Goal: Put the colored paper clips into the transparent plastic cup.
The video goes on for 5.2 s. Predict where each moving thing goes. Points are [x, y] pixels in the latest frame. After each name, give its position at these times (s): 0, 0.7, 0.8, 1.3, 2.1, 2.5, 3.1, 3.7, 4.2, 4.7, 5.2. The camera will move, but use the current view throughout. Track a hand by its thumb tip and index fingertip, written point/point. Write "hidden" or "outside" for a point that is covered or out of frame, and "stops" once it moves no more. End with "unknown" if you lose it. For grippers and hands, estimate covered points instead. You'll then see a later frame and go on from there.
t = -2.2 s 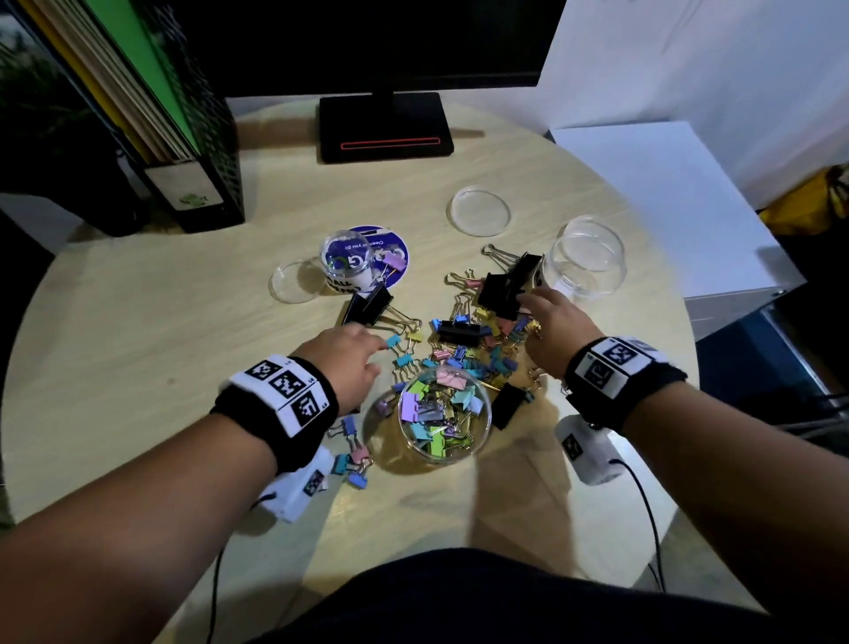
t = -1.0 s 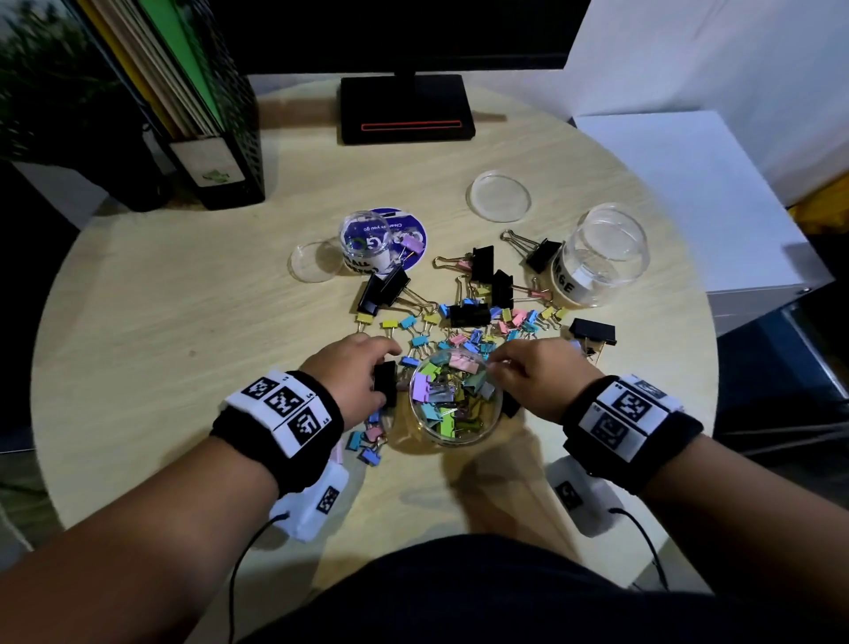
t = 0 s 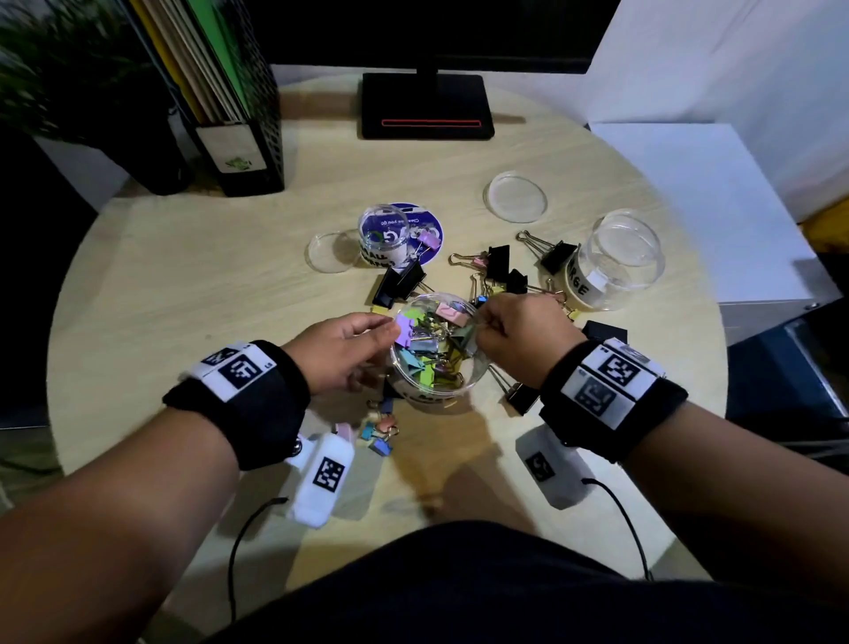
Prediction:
clear cup of colored clips: [436, 348] [457, 389] [460, 400] [465, 430] [452, 402] [374, 289] [313, 284] [342, 295] [327, 274] stops
light blue binder clip: [587, 353] [587, 353] [587, 353] [587, 353] [587, 353] [587, 353] hidden hidden hidden [542, 355] [490, 330]
pink binder clip: [344, 432] [350, 423] [354, 401] [489, 411] [485, 404] [411, 281] [341, 268] [363, 278] stops
left hand: [402, 326]/[406, 322] [352, 430]/[357, 415] [367, 415]/[363, 395] [502, 426]/[488, 396] [416, 366]/[442, 348] [330, 278]/[343, 250] [272, 272]/[276, 261] [308, 279]/[294, 268] [408, 293]/[402, 268] [411, 304]/[407, 288] [465, 325]/[465, 284]
right hand: [479, 319]/[475, 319] [496, 355]/[499, 360] [497, 368]/[502, 373] [527, 360]/[510, 353] [501, 394]/[493, 388] [502, 393]/[494, 386] [560, 359]/[553, 343] [585, 355]/[575, 333] [568, 354]/[560, 348] [547, 355]/[556, 358] [490, 343]/[495, 330]

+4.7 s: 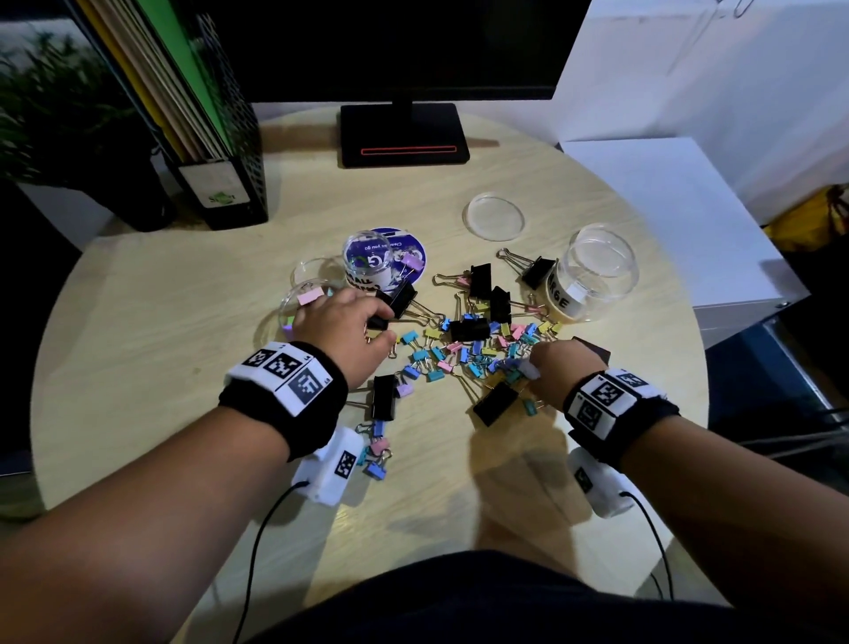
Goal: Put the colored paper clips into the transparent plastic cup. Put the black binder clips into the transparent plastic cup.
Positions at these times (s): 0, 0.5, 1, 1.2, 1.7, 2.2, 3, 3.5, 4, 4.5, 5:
clear cup of colored clips: [304, 309] [304, 309] [304, 309] [304, 309] [304, 309] [326, 311] [317, 303] [314, 319] stops
large clear plastic cup: [592, 277] [592, 277] [592, 277] [592, 277] [592, 277] [592, 277] [584, 275] [472, 368] [443, 447] [449, 438] [449, 438]
light blue binder clip: [528, 369] [475, 348] [416, 342] [364, 315] [311, 311] hidden hidden [306, 318] stops
left hand: [397, 327]/[392, 311] [451, 345]/[448, 304] [411, 350]/[415, 336] [362, 319]/[360, 305] [314, 322]/[301, 314] [359, 325]/[349, 303] [349, 307]/[358, 296] [460, 429]/[434, 312] [441, 496]/[422, 375] [371, 469]/[377, 409] [411, 485]/[411, 394]
right hand: [533, 369]/[542, 370] [476, 361]/[480, 347] [428, 366]/[438, 349] [446, 404]/[441, 359] [455, 403]/[442, 365] [455, 398]/[443, 365] [591, 294]/[585, 288] [505, 406]/[501, 403] [482, 480]/[471, 472] [549, 417]/[536, 389] [542, 435]/[523, 395]

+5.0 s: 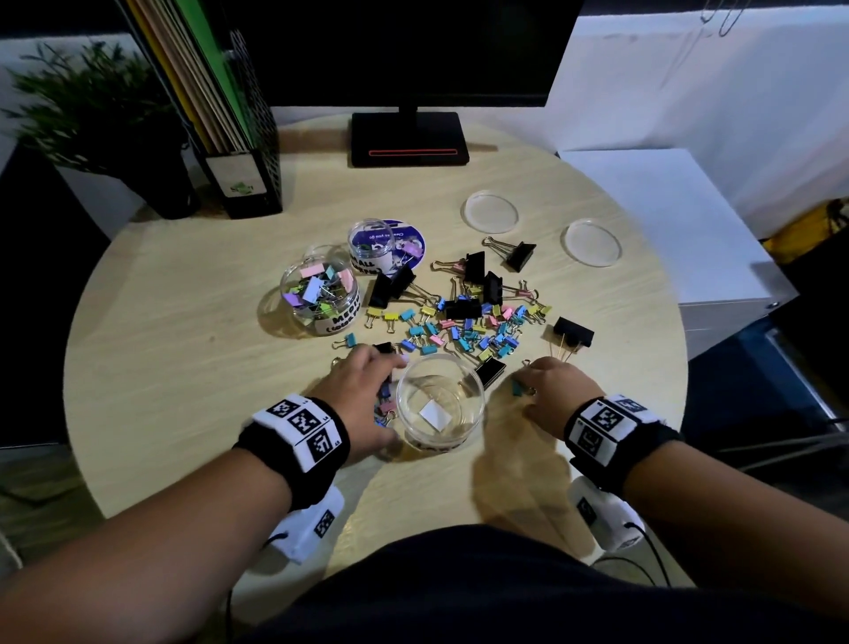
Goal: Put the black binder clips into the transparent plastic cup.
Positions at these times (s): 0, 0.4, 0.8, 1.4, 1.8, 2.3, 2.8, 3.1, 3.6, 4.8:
large clear plastic cup: [439, 401] [452, 418] [442, 408] [446, 395] [452, 390] [460, 383] stops
large black binder clip: [488, 373] [487, 374] [496, 396] [453, 414] [458, 402] [458, 402] [458, 402] [458, 402] [458, 402] hidden
large black binder clip: [573, 332] [573, 332] [573, 332] [573, 332] [573, 332] [569, 342] [523, 307] [462, 351] [464, 368] hidden
large black binder clip: [383, 351] [383, 351] [383, 351] hidden hidden hidden [381, 361] [383, 365] [377, 365] [482, 385]
left hand: [403, 440]/[406, 359] [434, 455]/[425, 421] [429, 445]/[407, 414] [438, 431]/[412, 404] [441, 423]/[415, 400] [443, 407]/[431, 384] [384, 366]/[382, 340] [395, 385]/[401, 341] [391, 380]/[391, 345] [494, 394]/[517, 361]
right hand: [528, 404]/[511, 370] [479, 394]/[473, 358] [489, 402]/[500, 395] [451, 415]/[459, 400] [493, 346]/[497, 330] [569, 354]/[569, 331] [502, 322]/[518, 301] [458, 360]/[471, 348] [469, 372]/[471, 368] [494, 323]/[490, 315]

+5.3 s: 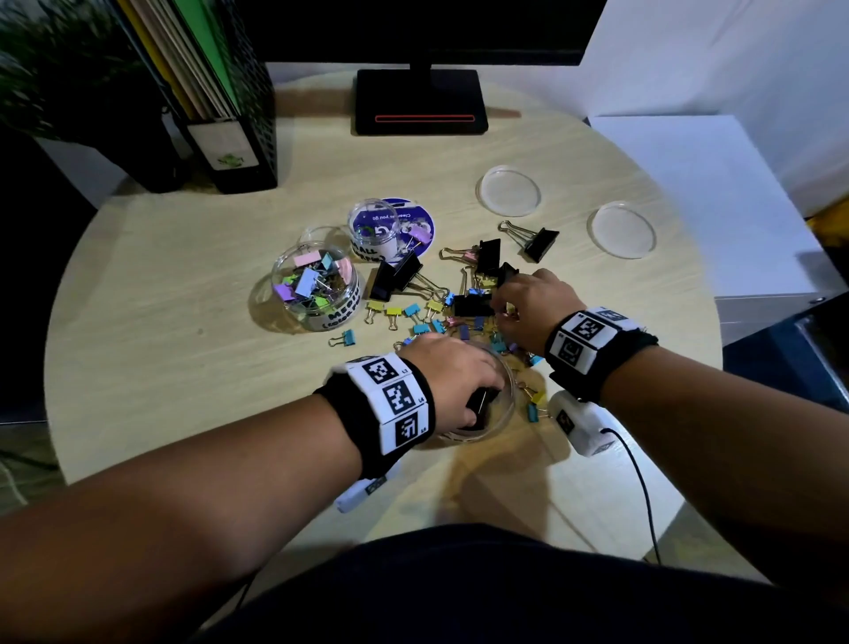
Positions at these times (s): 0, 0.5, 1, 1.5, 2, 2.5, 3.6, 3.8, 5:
large clear plastic cup: [475, 397] [475, 397] [458, 386] [452, 381] [459, 385] stops
large black binder clip: [480, 401] [475, 380] [475, 380] hidden hidden hidden hidden hidden hidden
large black binder clip: [472, 305] [479, 319] [464, 320] [468, 380] hidden hidden hidden hidden hidden
large black binder clip: [505, 275] [505, 275] [505, 275] [505, 275] [505, 275] [516, 289] [512, 305] [503, 284] [456, 379]
large black binder clip: [406, 271] [406, 271] [406, 271] [406, 271] [406, 271] [416, 264] [418, 306] [422, 311] [409, 304]
left hand: [488, 412]/[514, 371] [468, 378]/[480, 331] [427, 360]/[435, 332] [426, 351]/[430, 328] [403, 297]/[403, 292] [395, 300]/[417, 272] [395, 320]/[415, 281] [389, 321]/[438, 296] [421, 322]/[413, 273]
right hand: [499, 316]/[491, 305] [479, 329]/[472, 306] [477, 335]/[473, 312] [473, 401]/[462, 382] [483, 326]/[494, 328] [509, 304]/[505, 278] [502, 334]/[512, 295] [488, 313]/[501, 276] [458, 379]/[455, 341]

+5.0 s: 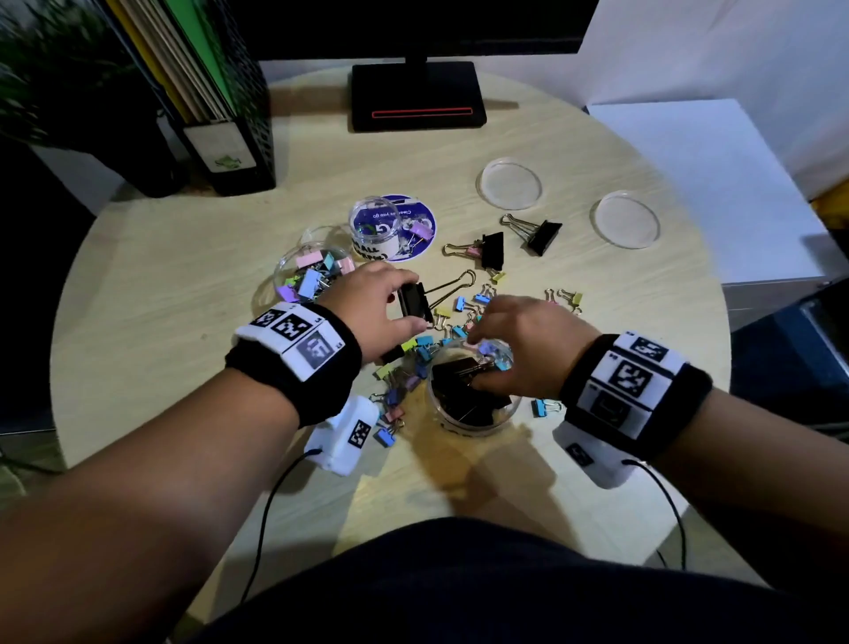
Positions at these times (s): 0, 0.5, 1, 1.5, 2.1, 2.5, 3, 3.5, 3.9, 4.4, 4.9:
large clear plastic cup: [472, 389] [472, 389] [469, 386] [462, 382] [463, 375] [470, 368] stops
large black binder clip: [414, 301] [476, 308] [507, 383] [478, 371] [474, 375] hidden hidden hidden hidden hidden hidden
large black binder clip: [543, 236] [543, 236] [543, 236] [543, 236] [543, 236] [538, 243] [546, 259] [497, 291] [460, 345] hidden hidden
left hand: [427, 320]/[416, 271] [477, 345]/[475, 266] [445, 348]/[452, 328] [438, 342]/[447, 324] [439, 336]/[446, 316] [420, 293]/[424, 292] [457, 317]/[455, 314] [461, 305]/[461, 234] [477, 310]/[484, 275] [474, 365]/[480, 346] [463, 371]/[459, 307]
right hand: [466, 376]/[462, 337] [515, 302]/[498, 308] [529, 337]/[511, 341] [480, 323]/[457, 309] [481, 340]/[461, 318] [530, 268]/[531, 233] [542, 281]/[551, 263] [485, 322]/[479, 279] [462, 362]/[460, 311] [508, 289]/[487, 270] [497, 269]/[492, 245]

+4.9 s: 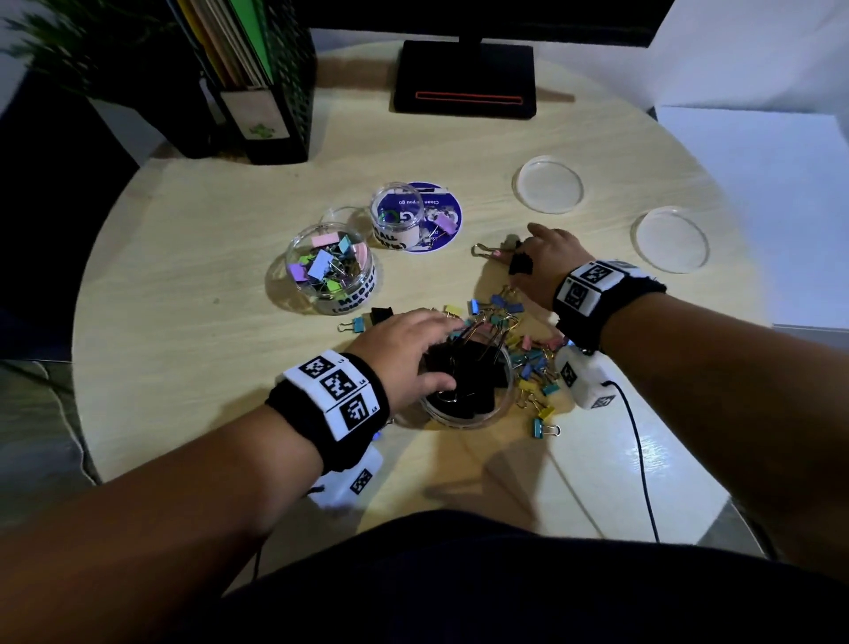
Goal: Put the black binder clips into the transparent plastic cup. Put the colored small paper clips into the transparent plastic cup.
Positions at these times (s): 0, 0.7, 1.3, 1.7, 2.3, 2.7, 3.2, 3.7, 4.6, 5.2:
large clear plastic cup: [466, 380] [466, 380] [466, 380] [466, 380] [466, 380] [466, 380] [466, 380] [477, 368] [289, 330] [287, 344]
large black binder clip: [382, 316] [392, 324] [379, 320] [442, 366] [450, 365] [450, 371] [449, 370] hidden hidden hidden
large black binder clip: [520, 262] [500, 301] [484, 378] hidden hidden hidden hidden hidden hidden hidden
left hand: [458, 378]/[466, 311] [400, 336]/[390, 312] [393, 334]/[383, 297] [439, 389]/[459, 341] [449, 408]/[456, 326] [453, 402]/[453, 324] [450, 372]/[449, 332] [448, 422]/[440, 313] [290, 396]/[275, 306] [284, 326]/[251, 216]
right hand: [517, 275]/[517, 248] [489, 335]/[495, 291] [480, 403]/[471, 360] [496, 376]/[494, 349] [501, 362]/[485, 349] [481, 376]/[482, 366] [482, 375]/[486, 347] [473, 430]/[515, 299] [291, 388]/[323, 290] [423, 267]/[447, 244]

